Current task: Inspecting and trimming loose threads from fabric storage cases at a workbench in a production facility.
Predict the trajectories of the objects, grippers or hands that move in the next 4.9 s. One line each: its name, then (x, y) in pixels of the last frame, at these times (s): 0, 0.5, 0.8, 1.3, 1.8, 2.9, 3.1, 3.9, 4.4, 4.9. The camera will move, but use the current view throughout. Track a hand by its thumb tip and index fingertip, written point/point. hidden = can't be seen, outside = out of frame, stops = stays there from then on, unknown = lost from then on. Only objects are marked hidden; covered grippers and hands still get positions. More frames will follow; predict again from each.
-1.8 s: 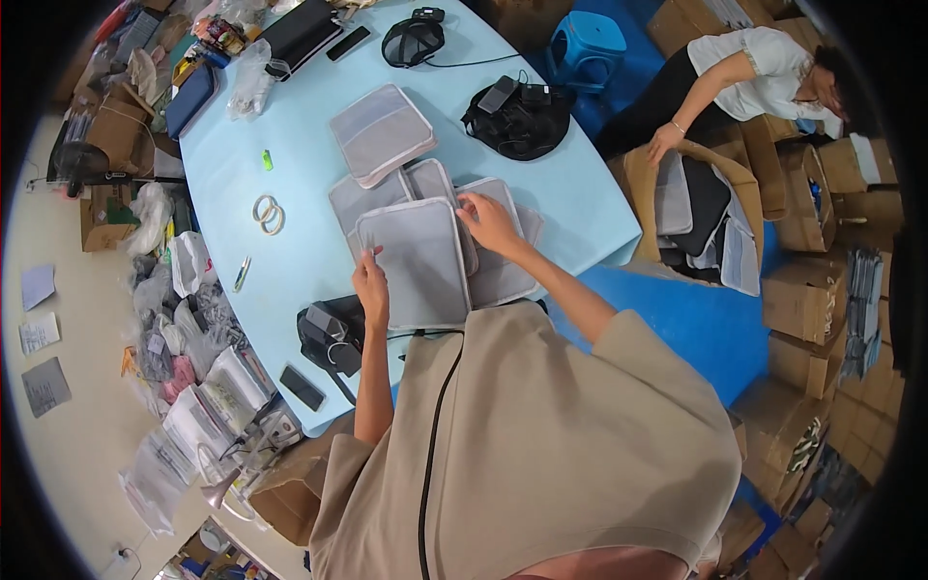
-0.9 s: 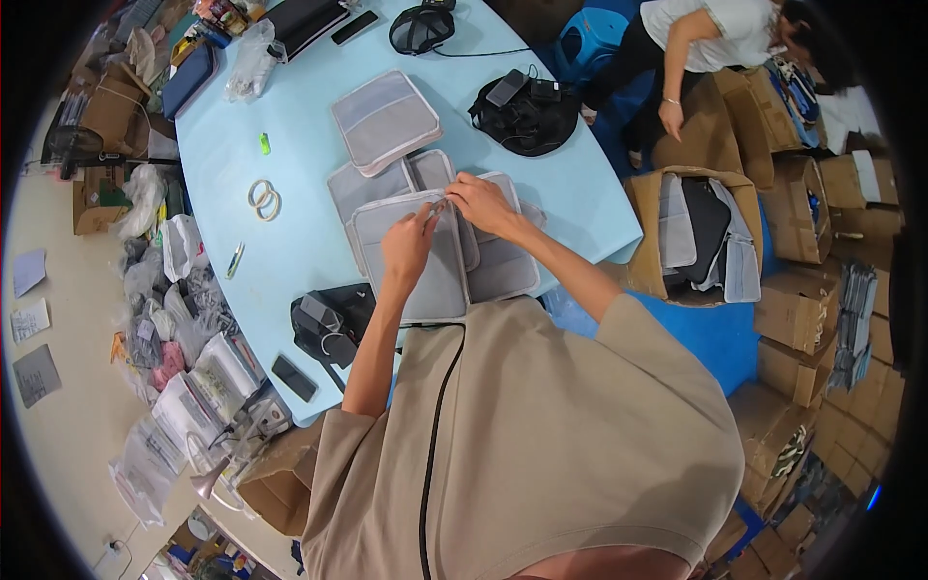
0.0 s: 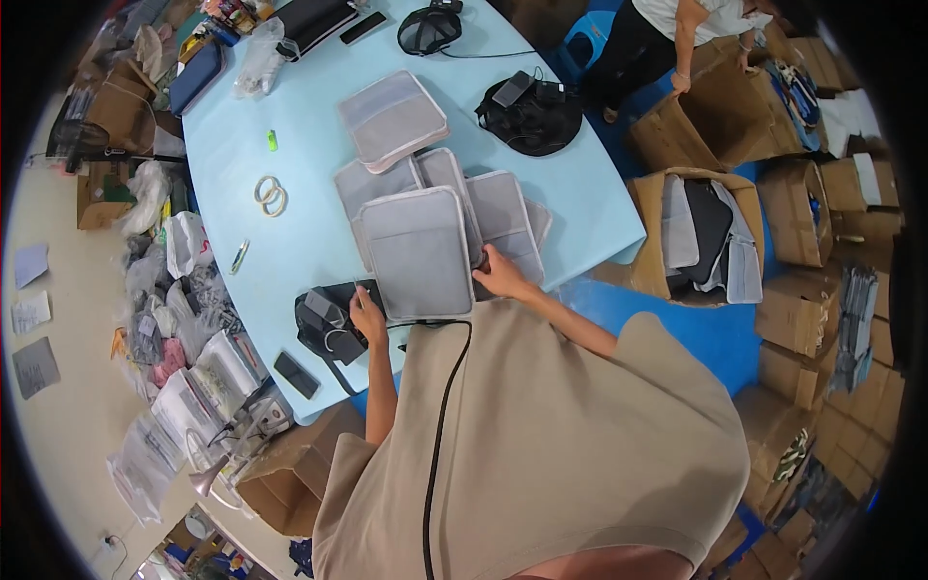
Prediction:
gray zippered case with pink interior: (418, 255) (441, 237) (452, 226) (452, 232) (447, 222) (441, 198) stops
thread snips with yellow-green handle: (358, 294) (376, 279) (368, 262) (365, 269) (366, 281) (396, 293) (396, 290) (423, 300) (443, 290) (447, 288)
left hand: (357, 284)/(368, 291) (390, 275)/(384, 292) (384, 265)/(376, 285) (378, 274)/(380, 289) (383, 274)/(390, 276) (411, 289)/(416, 290) (411, 284)/(416, 287) (434, 289)/(432, 298) (452, 291)/(438, 289) (460, 291)/(446, 279)
right hand: (474, 271)/(479, 251) (495, 245)/(492, 236) (513, 205)/(507, 212) (517, 208)/(508, 214) (507, 215)/(503, 219) (467, 267)/(452, 267) (468, 272)/(456, 269) (470, 258)/(467, 256) stops

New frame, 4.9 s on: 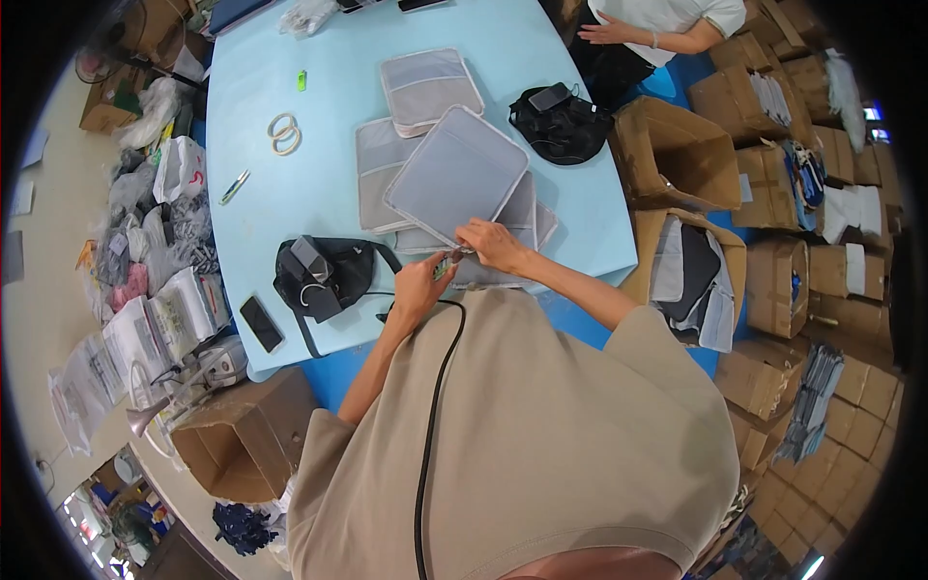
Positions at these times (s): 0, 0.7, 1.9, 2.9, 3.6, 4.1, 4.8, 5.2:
gray zippered case with pink interior: (457, 177) (458, 177) (465, 189) (421, 214) (479, 201) (480, 219) stops
thread snips with yellow-green handle: (444, 264) (442, 261) (412, 188) (364, 241) (405, 222) (387, 248) (393, 255) (399, 249)
left hand: (456, 269)/(444, 255) (452, 263)/(440, 254) (448, 197)/(442, 197) (396, 240)/(391, 249) (417, 215)/(414, 232) (385, 250)/(402, 256) (402, 256)/(389, 247) (404, 254)/(394, 245)
right hand: (472, 245)/(465, 240) (480, 234)/(478, 232) (468, 223)/(483, 230) (435, 242)/(443, 230) (441, 196)/(440, 195) (418, 239)/(418, 231) (412, 229)/(413, 229) (413, 231)/(415, 230)

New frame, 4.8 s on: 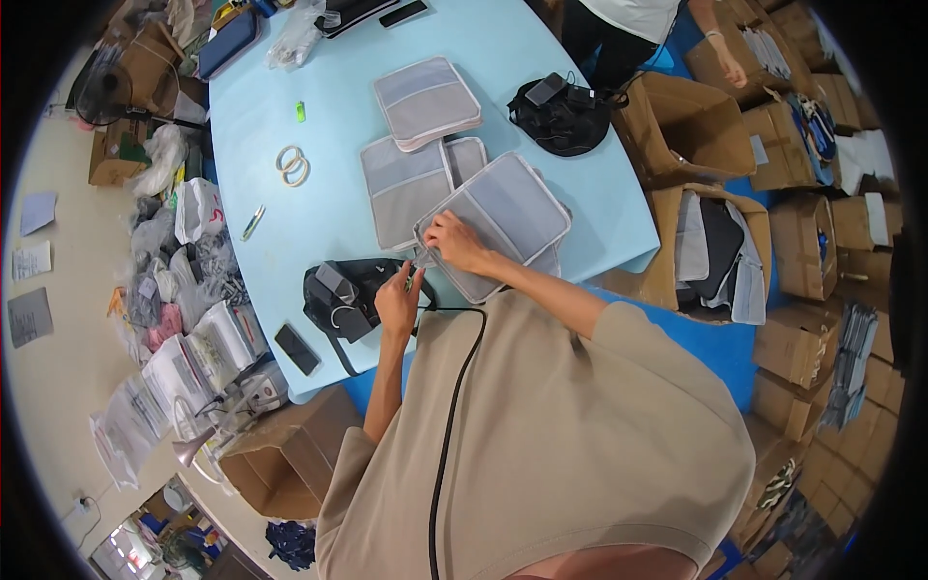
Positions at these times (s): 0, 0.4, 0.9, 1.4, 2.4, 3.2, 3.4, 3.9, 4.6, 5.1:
gray zippered case with pink interior: (494, 225) (496, 226) (493, 225) (490, 222) (447, 213) (447, 196) (448, 196) (442, 201) (442, 206) (503, 205)
thread snips with yellow-green handle: (413, 271) (418, 264) (404, 268) (413, 252) (329, 210) (395, 275) (401, 268) (402, 275) (397, 273) (397, 243)
left hand: (422, 271)/(409, 264) (423, 269)/(413, 261) (402, 265)/(404, 264) (420, 243)/(423, 258) (331, 214)/(348, 212) (396, 275)/(411, 277) (406, 267)/(417, 268) (409, 275)/(418, 274) (411, 260)/(417, 273) (417, 236)/(419, 237)
right hand: (428, 244)/(429, 243) (429, 245)/(431, 244) (482, 222)/(484, 223) (555, 215)/(559, 209) (494, 220)/(494, 220) (507, 244)/(512, 240) (513, 223)/(515, 217) (493, 244)/(493, 239) (483, 275)/(474, 272) (462, 257)/(449, 250)

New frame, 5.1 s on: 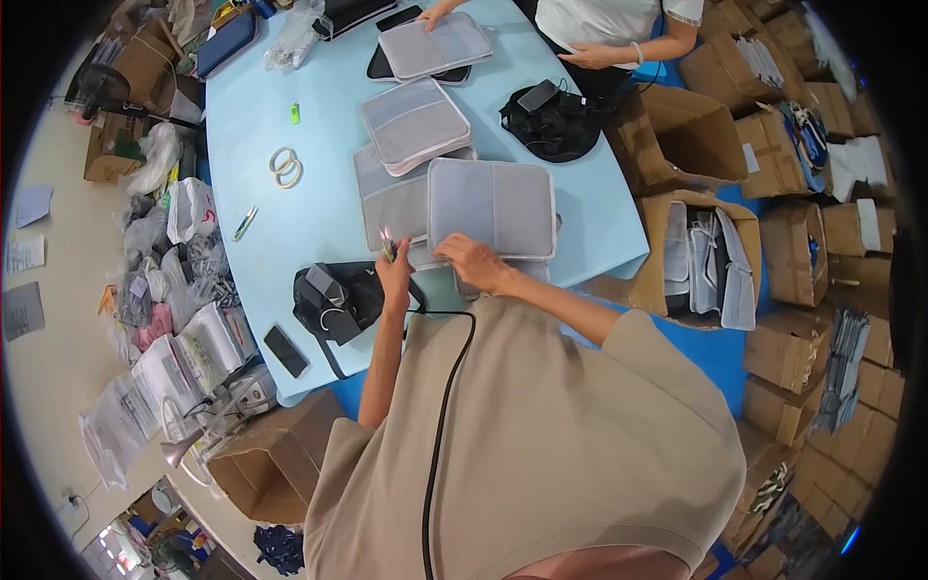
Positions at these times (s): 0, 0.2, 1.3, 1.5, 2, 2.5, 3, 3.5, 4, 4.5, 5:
gray zippered case with pink interior: (492, 209) (492, 208) (494, 206) (494, 207) (494, 206) (494, 205) (495, 206) (490, 205) (481, 210) (441, 205) (433, 208)
thread snips with yellow-green handle: (387, 246) (399, 266) (409, 252) (403, 264) (418, 260) (422, 256) (424, 254) (400, 242) (401, 242) (352, 262) (356, 268)
left hand: (407, 240)/(409, 241) (417, 259)/(419, 262) (419, 250)/(429, 256) (403, 262)/(407, 263) (422, 265)/(412, 252) (429, 258)/(421, 252) (427, 257)/(420, 253) (398, 241)/(410, 247) (416, 241)/(414, 246) (369, 255)/(369, 250) (370, 262)/(373, 261)
right hand: (451, 261)/(438, 253) (457, 254)/(445, 239) (444, 242)/(440, 241) (448, 242)/(444, 241) (448, 243)/(443, 240) (447, 242)/(446, 241) (445, 243)/(444, 241) (538, 217)/(541, 211) (542, 231)/(548, 214) (523, 224)/(526, 210) (489, 210)/(481, 225)

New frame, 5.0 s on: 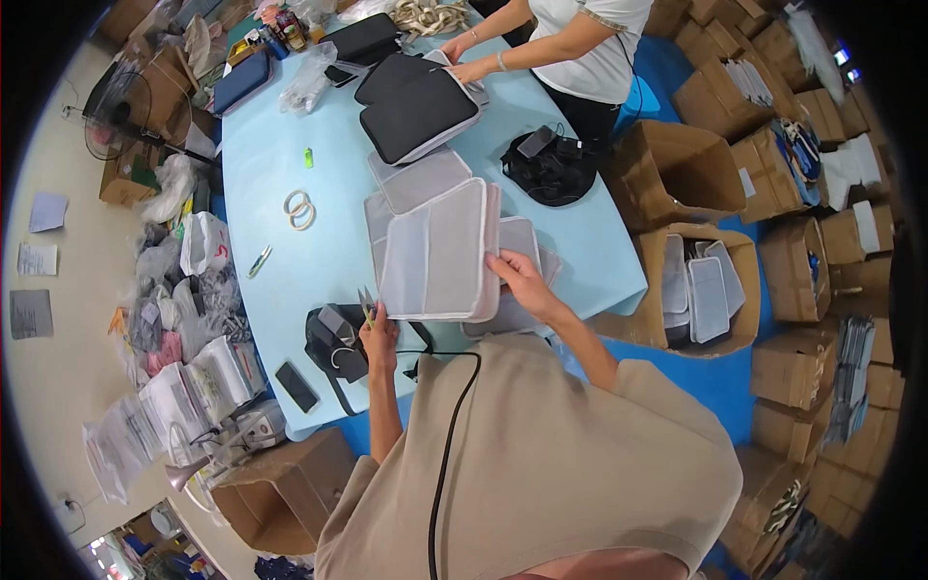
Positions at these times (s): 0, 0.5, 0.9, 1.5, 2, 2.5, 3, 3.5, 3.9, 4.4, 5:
gray zippered case with pink interior: (439, 254) (459, 248) (448, 242) (433, 235) (428, 250) (385, 266) (401, 257) (354, 277) (362, 226) (434, 251) (429, 267)
thread snips with yellow-green handle: (367, 309) (407, 274) (413, 278) (390, 271) (406, 294) (316, 302) (384, 308) (257, 329) (259, 329) (329, 332) (376, 291)
left hand: (380, 304)/(384, 303) (436, 276)/(430, 275) (433, 267)/(429, 280) (411, 262)/(410, 275) (420, 286)/(412, 297) (324, 297)/(320, 300) (411, 299)/(393, 295) (265, 317)/(264, 318) (260, 310)/(263, 313) (346, 309)/(345, 311) (380, 277)/(396, 283)
right hand: (491, 255)/(484, 269) (451, 273)/(455, 292) (448, 269)/(451, 286) (433, 266)/(439, 282) (428, 294)/(438, 303) (431, 286)/(439, 290) (404, 295)/(421, 301) (439, 294)/(458, 291) (448, 280)/(464, 271) (402, 319)/(382, 330) (418, 282)/(400, 291)

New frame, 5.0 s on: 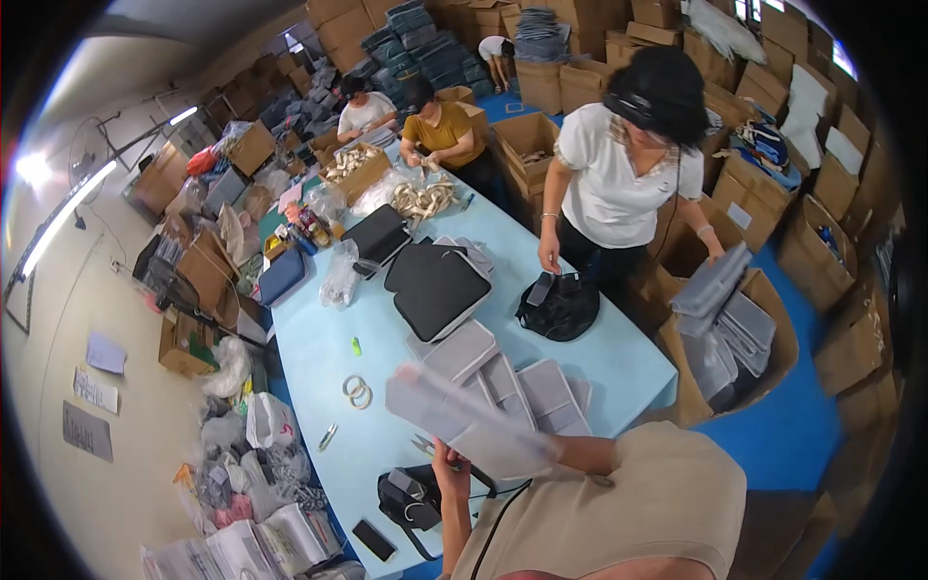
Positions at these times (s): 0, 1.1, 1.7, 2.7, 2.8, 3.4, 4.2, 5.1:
gray zippered case with pink interior: (471, 423) (453, 422) (367, 420) stops
gray zippered case with blue panel: (460, 351) (460, 351) (460, 351) (464, 399) (465, 409) (486, 411) stops
thread snips with yellow-green handle: (432, 451) (358, 472) (302, 465) (429, 456) (429, 460) (414, 441) (474, 476) (496, 456)
left hand: (433, 439)/(447, 442) (383, 457)/(375, 481) (314, 457)/(314, 467) (439, 444)/(449, 448) (444, 446)/(447, 450) (435, 432)/(425, 452) (481, 469)/(476, 472) (501, 456)/(492, 458)
right hand: (464, 437)/(452, 447) (499, 359)/(508, 363) (429, 392)/(432, 374) (489, 447)/(491, 425) (492, 458)/(489, 436) (518, 432)/(512, 430) (505, 442)/(506, 440) (502, 439)/(505, 439)

